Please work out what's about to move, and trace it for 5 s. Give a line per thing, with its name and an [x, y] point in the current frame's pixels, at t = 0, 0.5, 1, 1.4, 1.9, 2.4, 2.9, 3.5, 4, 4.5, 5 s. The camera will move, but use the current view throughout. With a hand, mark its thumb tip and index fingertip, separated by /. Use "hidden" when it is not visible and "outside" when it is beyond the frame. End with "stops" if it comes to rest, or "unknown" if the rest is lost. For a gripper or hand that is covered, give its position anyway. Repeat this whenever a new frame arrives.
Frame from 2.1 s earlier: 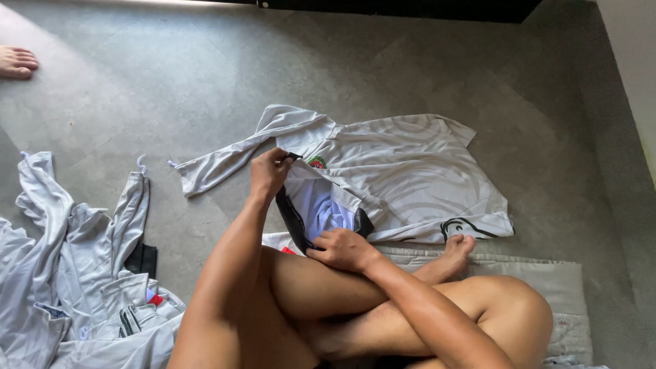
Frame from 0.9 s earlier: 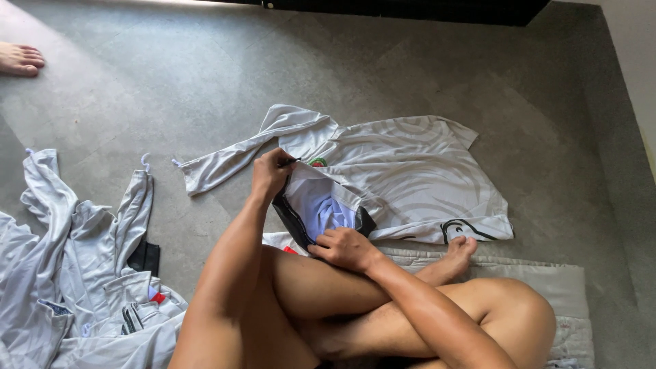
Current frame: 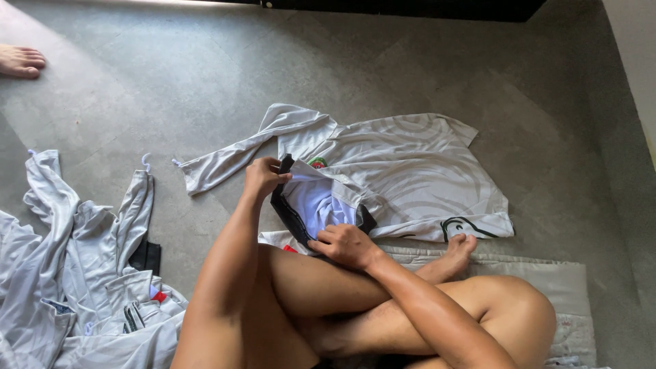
left hand: [291, 177]/[281, 165] [283, 176]/[277, 163] [283, 179]/[275, 166] [277, 182]/[269, 171] [283, 181]/[276, 166] [280, 172]/[277, 162] [278, 169]/[278, 158] [285, 168]/[280, 158] [283, 166]/[283, 153] [289, 163]/[289, 152] [289, 161]/[290, 157]
right hand: [317, 243]/[313, 243] [322, 238]/[313, 238] [323, 237]/[314, 237] [322, 237]/[314, 232] [341, 245]/[338, 228] [348, 227]/[342, 218] [320, 232]/[315, 224] [315, 234]/[308, 213] [316, 239]/[305, 221] stops

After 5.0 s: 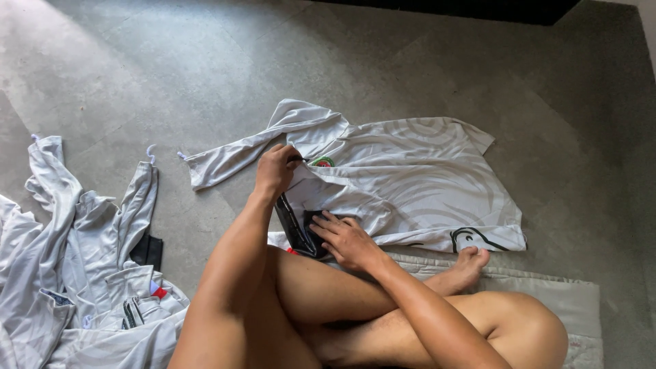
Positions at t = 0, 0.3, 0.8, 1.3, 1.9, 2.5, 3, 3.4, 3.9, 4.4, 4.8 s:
light gray long-sleeved shirt with black collar: [388, 184] [388, 186] [386, 187] [388, 187] [387, 191] [376, 178] [374, 175] stops
left hand: [298, 161]/[299, 158] [297, 161]/[297, 156] [309, 188]/[294, 205] [293, 179]/[291, 177] [324, 236]/[295, 236] [298, 192]/[278, 173] [284, 183]/[273, 169] [268, 176]/[261, 176] [271, 183]/[264, 177] [274, 175]/[270, 169] [275, 177]/[270, 173]
right hand: [323, 244]/[311, 227] [323, 244]/[310, 225] [355, 219]/[356, 193] [352, 230]/[354, 199] [352, 229]/[360, 194] [372, 211]/[394, 180] [378, 211]/[400, 182] [392, 216]/[418, 192] stops

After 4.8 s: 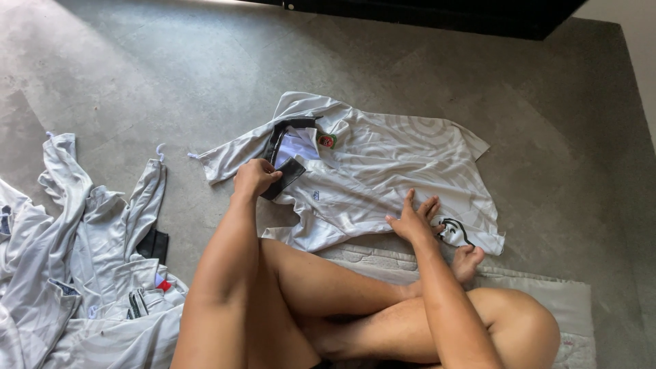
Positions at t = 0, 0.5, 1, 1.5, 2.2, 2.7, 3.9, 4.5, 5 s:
light gray long-sleeved shirt with black collar: [371, 174] [369, 175] [367, 174] [365, 173] [366, 172] [367, 172] [364, 163] stops
left hand: [279, 175]/[274, 171] [259, 195]/[258, 189] [251, 187]/[250, 184] [267, 179]/[263, 176] [281, 183]/[281, 172] [279, 182]/[281, 167] [305, 217]/[283, 166] [273, 163]/[274, 159] [254, 179]/[253, 172]
right hand: [387, 214]/[413, 191] [387, 215]/[412, 192] [380, 223]/[409, 191] [375, 239]/[399, 192] [376, 238]/[399, 192] [375, 237]/[399, 191] [375, 209]/[399, 175] [387, 212]/[419, 189] [385, 213]/[416, 190]

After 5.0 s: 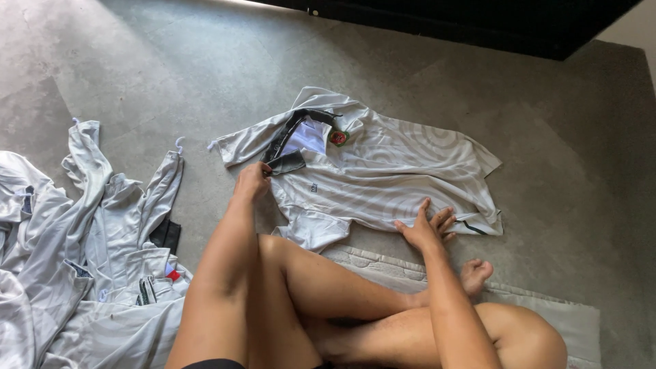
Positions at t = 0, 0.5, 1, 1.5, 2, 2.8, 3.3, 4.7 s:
left hand: [267, 177]/[267, 170] [262, 186]/[260, 186] [268, 179]/[251, 175] [272, 182]/[244, 173] [299, 200]/[287, 196] [325, 230]/[324, 224] [331, 229]/[329, 220] [297, 195]/[294, 191]
right hand: [395, 221]/[428, 199] [397, 226]/[430, 200] [347, 249]/[336, 228] [361, 238]/[365, 201] [461, 242]/[464, 217] [491, 233]/[510, 203] [492, 231]/[507, 208] [515, 221]/[512, 220]

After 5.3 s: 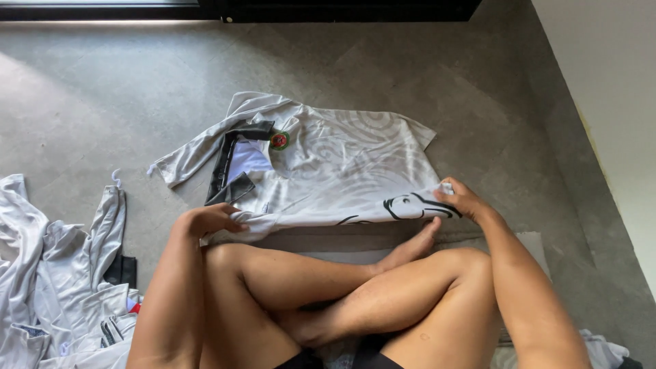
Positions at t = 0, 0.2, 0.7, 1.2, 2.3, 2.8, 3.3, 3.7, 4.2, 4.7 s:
light gray long-sleeved shirt with black collar: [325, 172] [324, 177] [325, 170] [323, 183] [318, 143] [316, 148] stops
left hand: [251, 232]/[250, 222] [243, 230]/[237, 229] [240, 212]/[242, 208] [249, 235]/[251, 220] [243, 167]/[218, 151] [236, 194]/[230, 200] [230, 192]/[214, 188] [217, 185]/[206, 162] [233, 173]/[220, 169] [243, 175]/[230, 166]
right hand: [433, 193]/[440, 189] [433, 216]/[439, 195] [446, 174]/[446, 173] [435, 196]/[437, 194] [421, 178]/[437, 151] [431, 182]/[439, 162] [445, 191]/[455, 162] [447, 176]/[462, 153] [453, 171]/[466, 150] [440, 179]/[451, 145]

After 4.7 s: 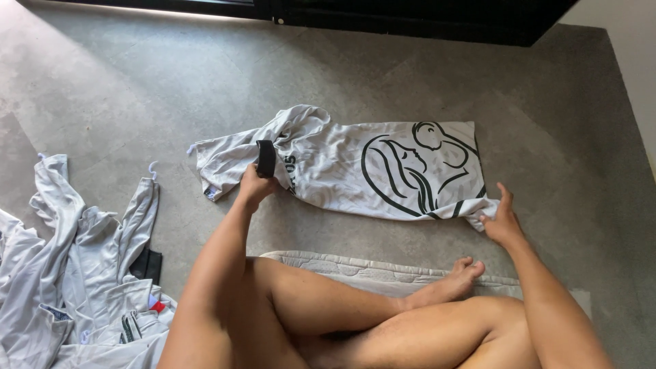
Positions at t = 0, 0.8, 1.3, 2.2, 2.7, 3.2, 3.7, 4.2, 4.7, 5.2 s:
light gray long-sleeved shirt with black collar: [356, 168] [355, 172] [347, 180] [347, 169] [353, 170] [357, 173] [359, 191] stops
left hand: [276, 182]/[265, 170] [269, 163]/[268, 169] [273, 186]/[260, 178] [271, 194]/[260, 181] [257, 180]/[254, 172] [272, 188]/[268, 176] [274, 179]/[267, 169] [278, 209]/[282, 192] [275, 222]/[271, 201] [281, 196]/[278, 197]
right hand: [483, 217]/[500, 184] [484, 222]/[499, 196] [405, 208]/[398, 187] [334, 158]/[341, 141] [342, 212]/[338, 177] [381, 213]/[380, 214] [370, 256]/[364, 242] [363, 256]/[345, 232] [363, 256]/[345, 229] [368, 242]/[352, 226]

